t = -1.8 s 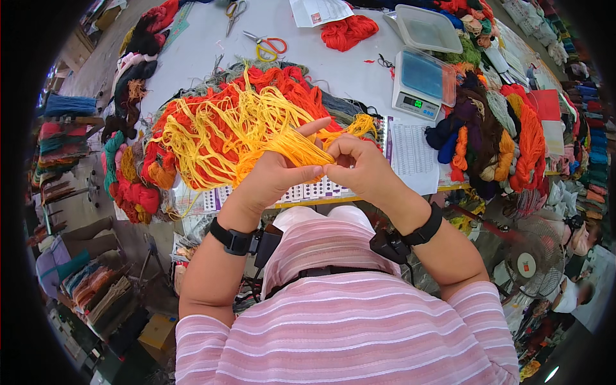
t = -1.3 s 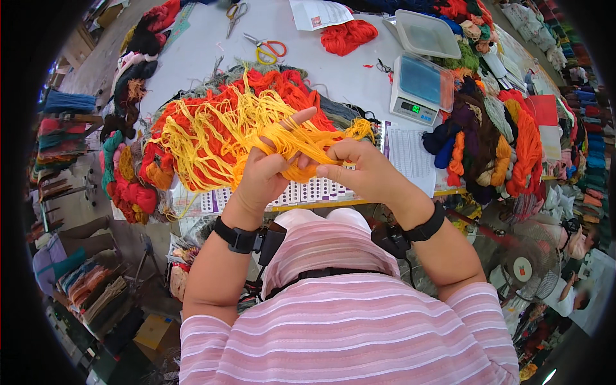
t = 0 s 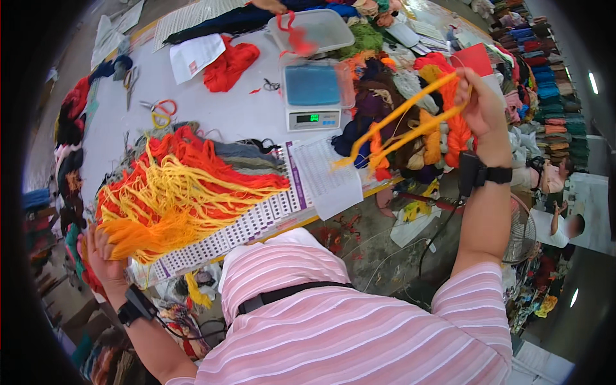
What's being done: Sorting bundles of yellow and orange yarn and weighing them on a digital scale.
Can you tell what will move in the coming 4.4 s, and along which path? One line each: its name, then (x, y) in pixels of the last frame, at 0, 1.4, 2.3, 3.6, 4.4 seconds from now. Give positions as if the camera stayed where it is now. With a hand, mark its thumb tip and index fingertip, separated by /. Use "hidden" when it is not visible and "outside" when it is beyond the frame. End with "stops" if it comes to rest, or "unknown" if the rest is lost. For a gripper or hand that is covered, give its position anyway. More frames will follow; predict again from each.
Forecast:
large golden-orange yarn bundle: (140, 237) (192, 190) (180, 211) (161, 231) (161, 250)
small golden-orange yarn hank: (404, 123) (312, 96) (315, 99) (195, 198) (276, 173)
left hand: (89, 231)/(92, 225) (182, 178)/(199, 173) (175, 191)/(194, 183) (169, 233)/(180, 200) (116, 253)/(125, 245)
right hand: (471, 74)/(460, 72) (343, 120)/(342, 121) (355, 93)/(347, 99) (193, 232)/(199, 229) (350, 140)/(339, 143)

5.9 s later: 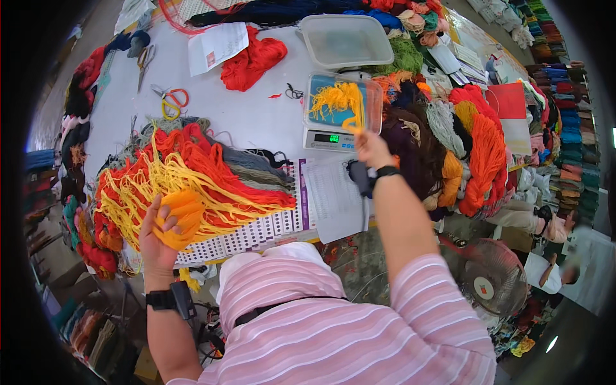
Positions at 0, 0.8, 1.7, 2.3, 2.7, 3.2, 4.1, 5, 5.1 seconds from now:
large golden-orange yarn bundle: (181, 216) (189, 217) (184, 243) (163, 268) (154, 266) (148, 271) (150, 267) (147, 257) (144, 258)
small golden-orange yarn hank: (340, 101) (332, 103) (265, 155) (206, 222) (203, 233) (248, 185) (201, 250) (194, 235) (201, 230)
left hand: (148, 210)/(158, 195) (165, 205)/(179, 199) (172, 226)/(197, 199) (157, 253)/(180, 231) (134, 254)/(148, 239) (126, 255)/(126, 234) (125, 256)/(120, 232) (146, 227)/(167, 226) (153, 247)/(170, 254)
right hand: (362, 126)/(357, 127) (358, 132)/(353, 136) (214, 220)/(210, 218) (179, 253)/(188, 254) (205, 258)/(207, 259) (213, 184)/(211, 188) (162, 256)/(174, 253) (173, 285)/(176, 280) (173, 278)/(174, 265)

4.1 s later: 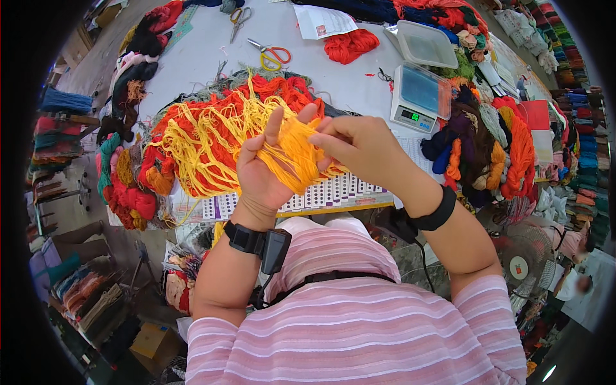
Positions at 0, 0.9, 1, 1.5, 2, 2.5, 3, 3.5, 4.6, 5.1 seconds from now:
large golden-orange yarn bundle: (294, 154) (267, 157) (263, 157) (258, 181) (263, 181) (270, 175) (274, 174) (274, 176) (334, 135) (313, 155)
small golden-orange yarn hank: (332, 166) (331, 148) (352, 138) (508, 63) (489, 61) (426, 90) (413, 102) (412, 100) (352, 137) (343, 148)
left hand: (261, 134)/(280, 101) (287, 121)/(316, 126) (285, 145)/(303, 158) (201, 193)/(204, 199) (216, 178)/(222, 179) (235, 167)/(241, 167) (238, 159)/(245, 161) (235, 166)/(242, 166) (339, 155)/(349, 140) (349, 170)/(346, 137)
right hand: (321, 142)/(326, 147) (352, 159)/(349, 159) (404, 125)/(392, 123) unknown

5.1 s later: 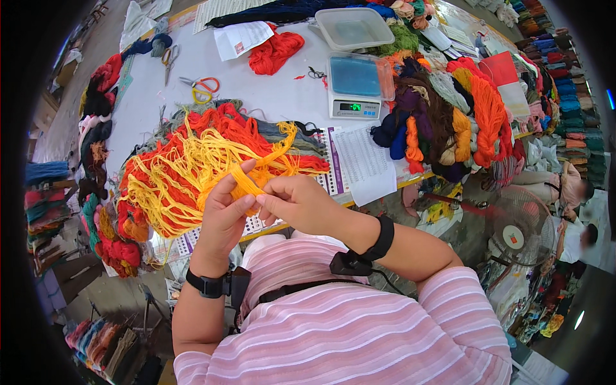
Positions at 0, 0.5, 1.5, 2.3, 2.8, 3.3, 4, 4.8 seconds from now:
large golden-orange yarn bundle: (216, 193) (215, 197) (165, 205) (186, 203) (184, 206) (198, 201) (198, 193) (209, 190)
small golden-orange yarn hank: (258, 171) (262, 179) (412, 157) (387, 140) (374, 134) (445, 89) (360, 75) (355, 84)
left hand: (251, 198)/(249, 164) (256, 202)/(260, 166) (85, 236)/(84, 229) (142, 200)/(146, 189) (141, 217)/(146, 206) (157, 198)/(162, 188) (172, 197)/(176, 187) (180, 184)/(189, 177)
right hand: (261, 201)/(265, 212) (269, 193)/(269, 203) (485, 139)/(481, 139) (398, 114)/(394, 115) (370, 128)/(370, 123) (472, 42)/(461, 50) (385, 79)/(382, 81) (382, 112)/(379, 114)

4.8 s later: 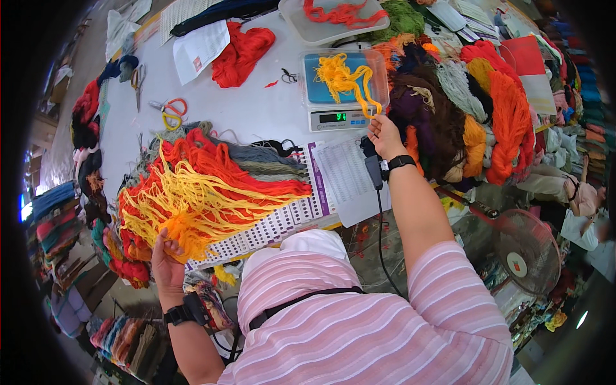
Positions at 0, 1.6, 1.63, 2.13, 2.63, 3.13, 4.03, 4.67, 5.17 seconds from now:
large golden-orange yarn bundle: (185, 238) (155, 290) (155, 290) (157, 289) (181, 255) (174, 250) (185, 298) (173, 292) (183, 281)
small golden-orange yarn hank: (344, 81) (160, 266) (160, 267) (165, 270) (147, 237) (320, 50) (351, 80) stops
left hand: (157, 239)/(164, 229) (129, 284)/(131, 267) (129, 284)/(132, 267) (149, 290)/(164, 259) (153, 267)/(156, 257) (139, 321)/(134, 315) (159, 314)/(159, 295) (152, 295)/(157, 280) (171, 282)/(173, 277)
right hand: (377, 115)/(374, 117) (164, 287)/(171, 289) (166, 288)/(172, 290) (169, 286)/(172, 278) unknown

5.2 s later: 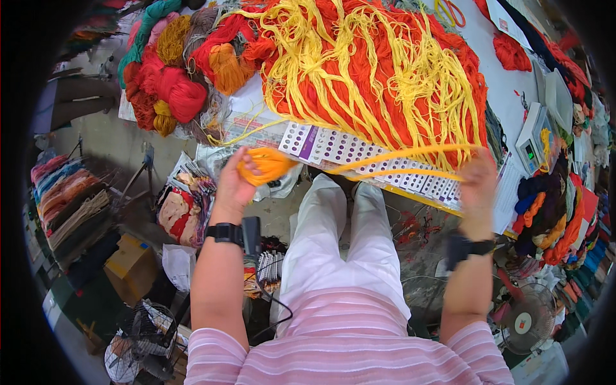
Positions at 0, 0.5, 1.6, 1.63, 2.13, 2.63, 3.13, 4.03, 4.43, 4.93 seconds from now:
large golden-orange yarn bundle: (267, 166) (253, 140) (241, 162) (242, 162) (271, 160) (289, 161) (260, 157) (219, 151) (179, 122) (266, 159)
small golden-orange yarn hank: (404, 162) (438, 140) (365, 155) (362, 155) (306, 133) (307, 135) (302, 143) (259, 129) (222, 94) (208, 86)
left hand: (241, 152)/(250, 148) (291, 133)/(284, 134) (283, 129)/(284, 129) (276, 127)/(277, 126) (267, 130)/(282, 127) (302, 140)/(311, 126) (302, 145)/(299, 148) (198, 132)/(198, 136) (162, 93)/(168, 90) (206, 118)/(271, 105)
right hand: (484, 161)/(481, 156) (398, 120)/(390, 113) (310, 143)/(312, 133) (313, 143)/(315, 132) (318, 144)/(320, 136) (319, 142)/(319, 133) (303, 147)/(302, 129) (315, 135)/(316, 129) (309, 138)/(311, 126) (282, 153)/(288, 143)

